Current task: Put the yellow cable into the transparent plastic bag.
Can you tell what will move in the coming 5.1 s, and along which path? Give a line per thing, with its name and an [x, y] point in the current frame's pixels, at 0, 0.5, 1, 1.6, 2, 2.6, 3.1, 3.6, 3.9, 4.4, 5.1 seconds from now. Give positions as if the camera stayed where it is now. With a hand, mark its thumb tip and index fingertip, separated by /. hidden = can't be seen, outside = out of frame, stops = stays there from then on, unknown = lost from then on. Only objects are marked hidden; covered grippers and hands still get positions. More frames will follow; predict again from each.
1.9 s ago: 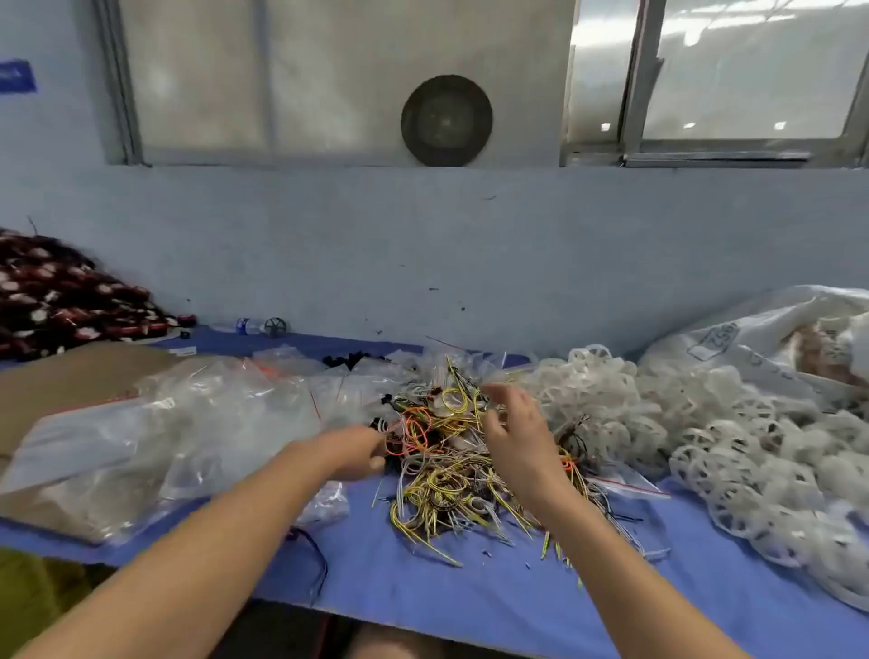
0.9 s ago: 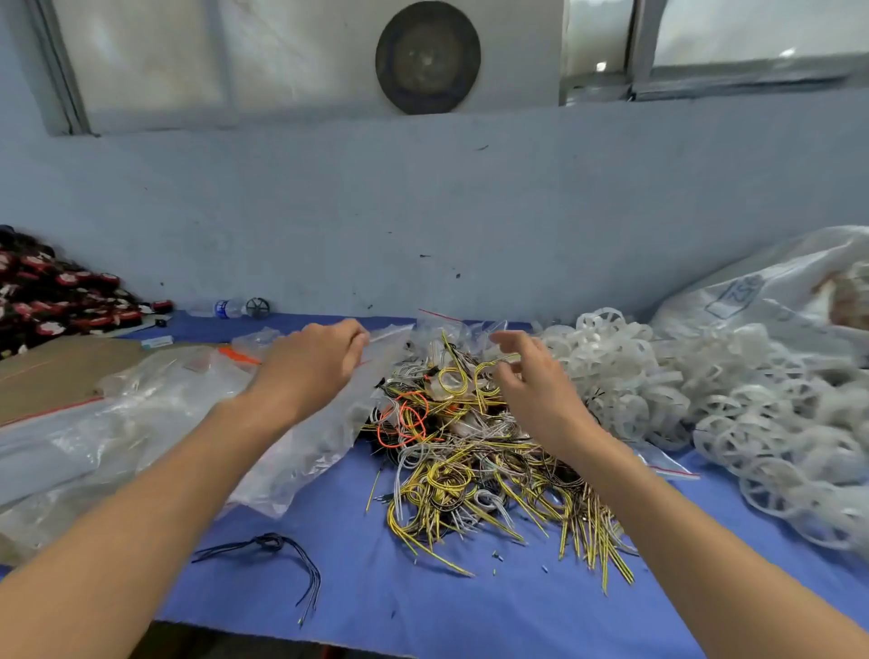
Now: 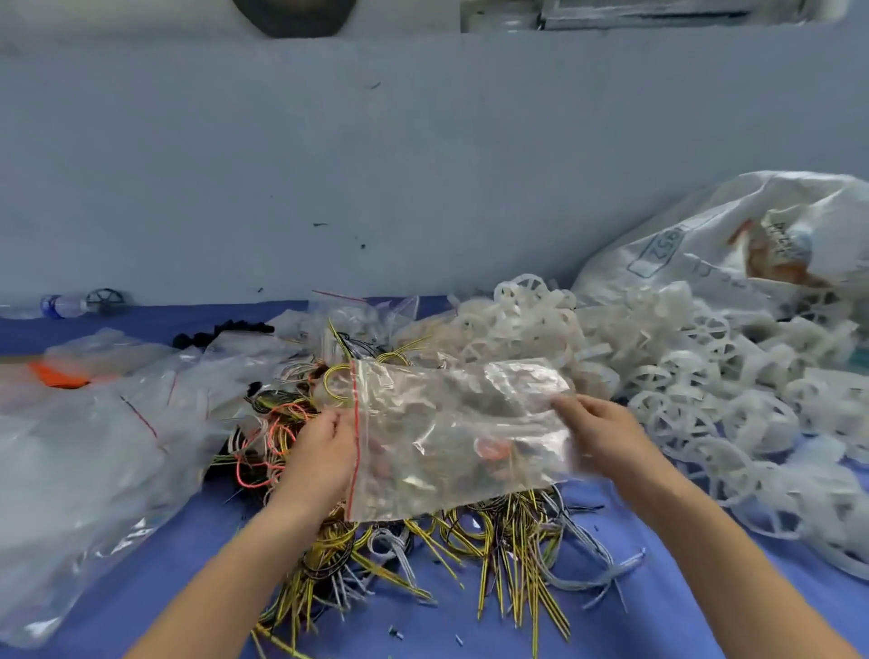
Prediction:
clear zip bag with red seal: [459, 438] [539, 510] [553, 501] [550, 484] [549, 491] [558, 510] [558, 507] [548, 513] [532, 485] [543, 524] [551, 512]
coiled yellow cable: [338, 382] [338, 382] [338, 382] [338, 382] [338, 382] [343, 382] [350, 384] [447, 501] [431, 462] [595, 540] [632, 550]
left hand: [350, 407]/[371, 434] [423, 478]/[432, 476] [462, 506]/[489, 477] [468, 531]/[485, 498] [467, 525]/[504, 494] [327, 368]/[321, 395] [332, 372]/[332, 392] [438, 478]/[433, 490] [475, 497]/[493, 507] [453, 440]/[481, 440] [396, 437]/[412, 445]
right hand: [551, 401]/[545, 422] [604, 442]/[607, 422] [448, 484]/[473, 479] [505, 477]/[497, 453] [477, 503]/[470, 473] [474, 482]/[460, 458] [473, 471]/[463, 445] [461, 465]/[451, 436] [449, 470]/[434, 443] [442, 470]/[421, 439] [488, 445]/[467, 431]

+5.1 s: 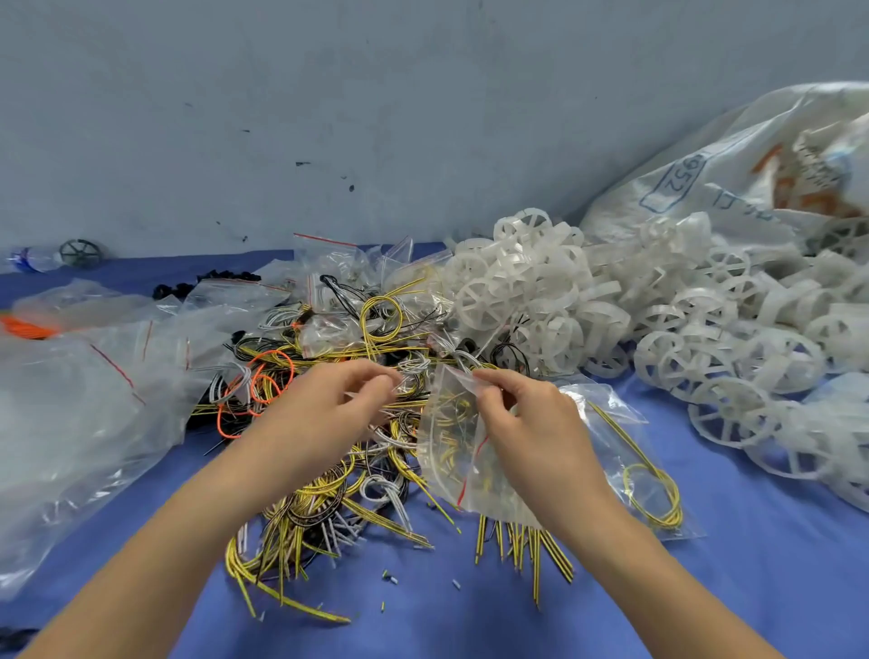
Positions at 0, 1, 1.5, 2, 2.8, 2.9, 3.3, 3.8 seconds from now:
coiled yellow cable: hidden [297, 450] [265, 459] [316, 360] [345, 398] [316, 411] [311, 421] [311, 421]
left hand: [387, 379]/[405, 389] [311, 397]/[306, 417] [269, 412]/[273, 435] [279, 365]/[305, 366] [319, 394]/[334, 398] [286, 397]/[299, 399] [389, 482]/[390, 488] [387, 475]/[390, 469]
right hand: [489, 386]/[466, 373] [477, 402]/[454, 387] [482, 409]/[448, 376] [481, 402]/[442, 380] [453, 401]/[435, 398] [452, 403]/[432, 397] [459, 399]/[441, 394] [463, 397]/[444, 394]

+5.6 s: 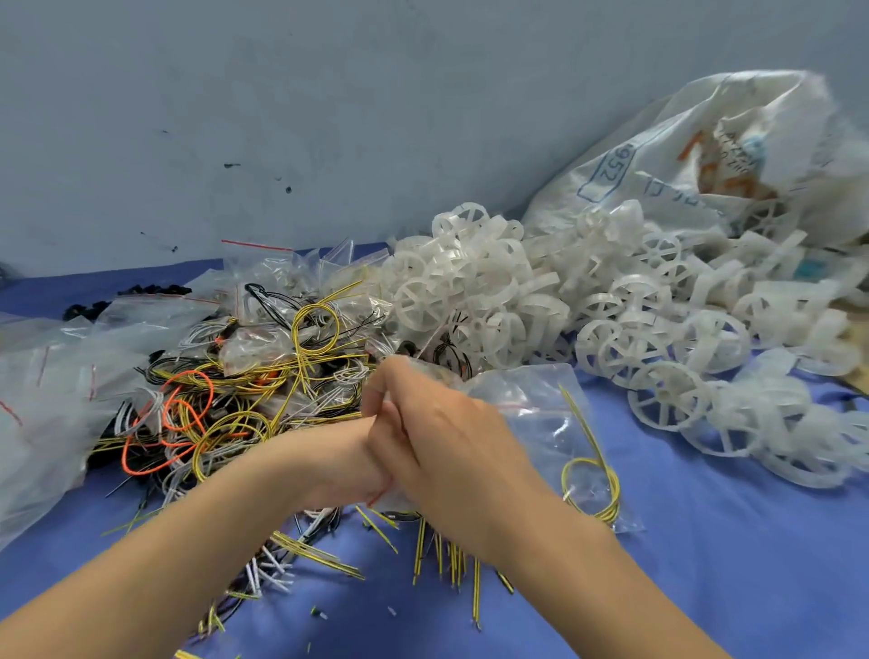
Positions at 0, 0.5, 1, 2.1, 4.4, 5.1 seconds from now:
clear zip bag with red seal: [516, 446] [496, 450] [481, 456] [447, 460] [473, 462] [467, 489]
coiled black cable: [230, 539] [230, 539] [230, 539] [189, 531] [566, 480] [566, 480]
right hand: [371, 418]/[361, 410] [332, 441]/[318, 436] [386, 395]/[375, 404] [397, 409]/[381, 412] [357, 413]/[352, 418] [340, 456]/[327, 456]

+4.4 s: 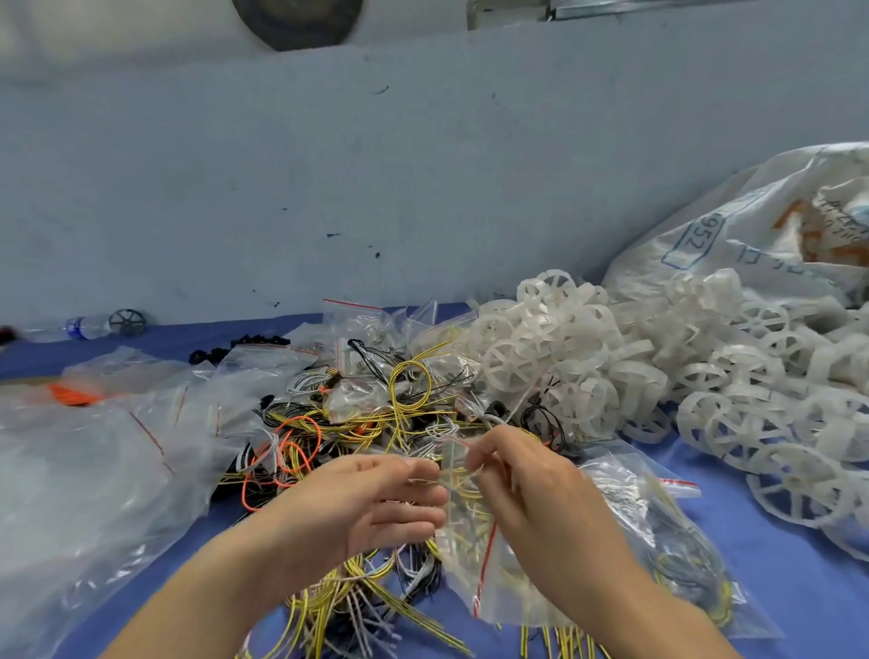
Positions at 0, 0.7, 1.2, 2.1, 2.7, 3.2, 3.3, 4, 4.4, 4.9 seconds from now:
clear zip bag with red seal: [597, 537] [580, 567] [581, 561] [599, 553] [598, 559] [600, 547] [602, 550] [608, 540] [619, 547] [623, 553]
small clear packet of white parts: [357, 397] [357, 397] [357, 397] [350, 398] [345, 399] [341, 409] [340, 411] [332, 429] stops
small clear packet of hardware: hidden hidden hidden hidden hidden [394, 369] [393, 371] [454, 423] hidden hidden
left hand: [416, 466]/[438, 481] [304, 465]/[310, 441] [313, 466]/[320, 442] [398, 359]/[397, 354] [311, 398]/[309, 413] [386, 375]/[393, 367] [384, 379]/[389, 374] [453, 444]/[460, 421] [489, 535]/[506, 540] [470, 491]/[504, 481]
right hand: [475, 472]/[469, 477] [451, 514]/[436, 513] [446, 513]/[427, 518] [474, 493]/[457, 502] [462, 503]/[446, 510] [478, 492]/[461, 499] [481, 489]/[460, 497] [486, 470]/[480, 472] [471, 461]/[469, 454] [468, 469]/[463, 467]

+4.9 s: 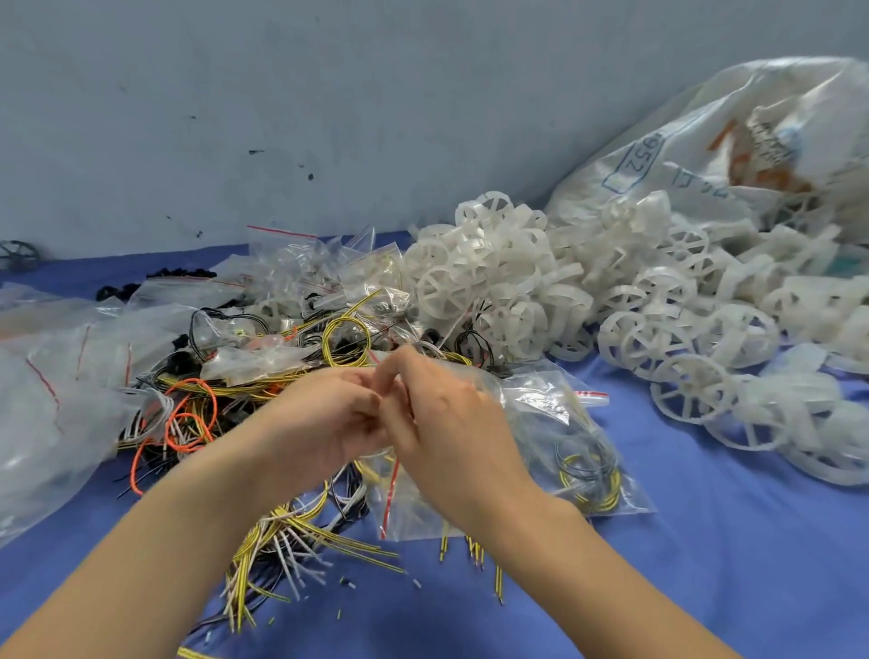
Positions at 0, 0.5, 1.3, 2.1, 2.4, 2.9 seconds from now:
clear zip bag with red seal: [516, 455] [513, 461] [514, 459] [469, 472] [469, 472] [486, 461]
white plastic spoked wheel: hidden hidden [416, 246] [434, 345] [371, 346] [345, 364]
left hand: [390, 412]/[423, 401] [459, 315]/[467, 304] [407, 246]/[399, 252] [387, 358]/[407, 334] [312, 334]/[342, 333] [301, 395]/[333, 396]
right hand: [381, 391]/[376, 389] [377, 434]/[384, 434] [403, 360]/[391, 364] [434, 336]/[389, 335] [438, 365]/[419, 360] [392, 428]/[400, 436]

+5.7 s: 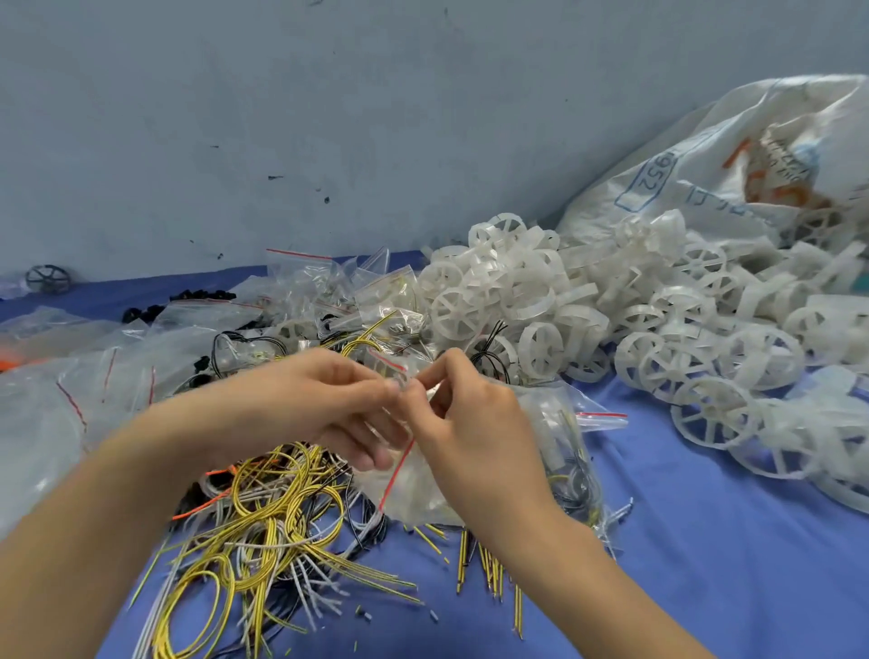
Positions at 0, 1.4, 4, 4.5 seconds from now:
clear zip bag with red seal: [496, 455] [430, 473] [485, 495] [506, 501]
left hand: [390, 381]/[403, 417] [362, 310]/[384, 309] unknown
right hand: [403, 381]/[419, 395] [451, 321]/[408, 331] [369, 453]/[345, 457] [375, 466]/[356, 480]

